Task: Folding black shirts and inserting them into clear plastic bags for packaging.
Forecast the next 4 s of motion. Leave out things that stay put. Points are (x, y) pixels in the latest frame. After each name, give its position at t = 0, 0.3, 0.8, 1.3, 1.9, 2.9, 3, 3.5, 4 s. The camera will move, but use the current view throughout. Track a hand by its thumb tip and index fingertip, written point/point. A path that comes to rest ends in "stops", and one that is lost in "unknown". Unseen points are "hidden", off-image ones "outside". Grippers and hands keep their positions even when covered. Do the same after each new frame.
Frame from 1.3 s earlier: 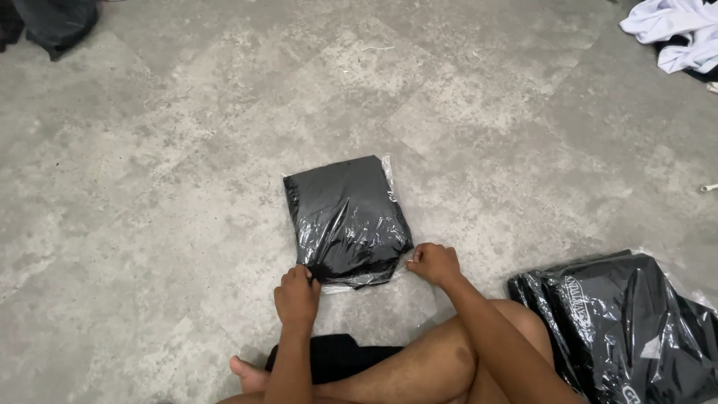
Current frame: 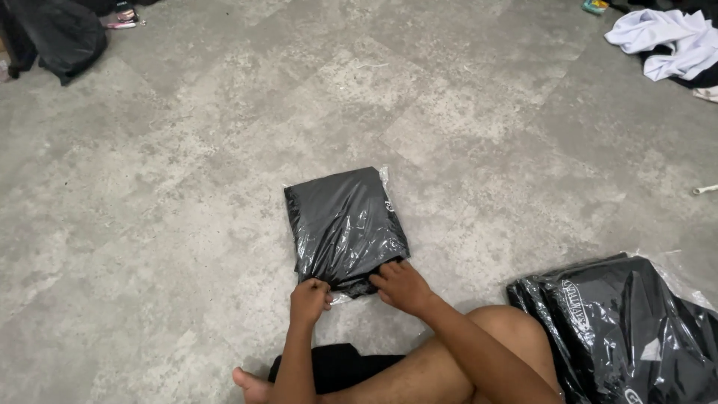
black shirt in clear plastic bag: (346, 230) (348, 228) (358, 234) (373, 280) (371, 277) (358, 292) (358, 292) (574, 219) (645, 318)
left hand: (327, 288)/(331, 289) (334, 288)/(335, 292) (335, 287)/(329, 279) (325, 224)/(315, 244) (329, 235)/(315, 246) (314, 281)/(304, 268) (308, 278)/(301, 268) (507, 167)/(511, 140) (659, 274)/(648, 239)
right hand: (380, 291)/(378, 278) (377, 289)/(372, 279) (390, 270)/(391, 272) (380, 211)/(384, 220) (381, 223)/(381, 217) (388, 268)/(384, 234) (391, 265)/(386, 236) (676, 242)/(717, 201) (705, 329)/outside

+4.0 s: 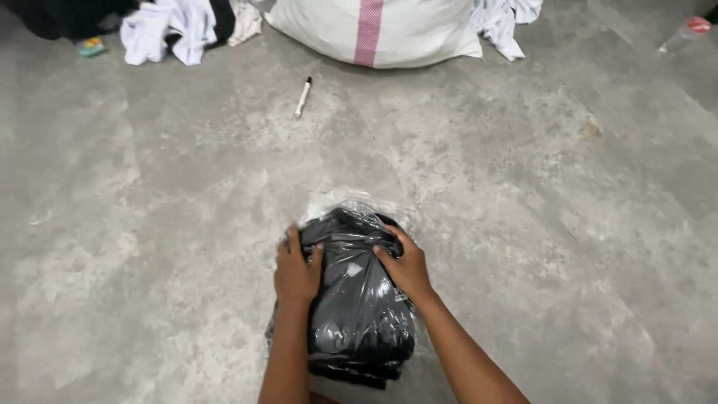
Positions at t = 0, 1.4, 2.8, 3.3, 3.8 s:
black shirt in clear plastic bag: (350, 286) (349, 292) (356, 292) (350, 297) (349, 301)
left hand: (321, 250)/(293, 230) (362, 350)/(302, 314) (321, 328)/(284, 317) (322, 319)/(262, 361) (319, 327)/(296, 336)
right hand: (375, 253)/(385, 230) (353, 266)/(355, 224) (369, 234)/(382, 216) (366, 239)/(376, 238) (367, 241)/(377, 237)

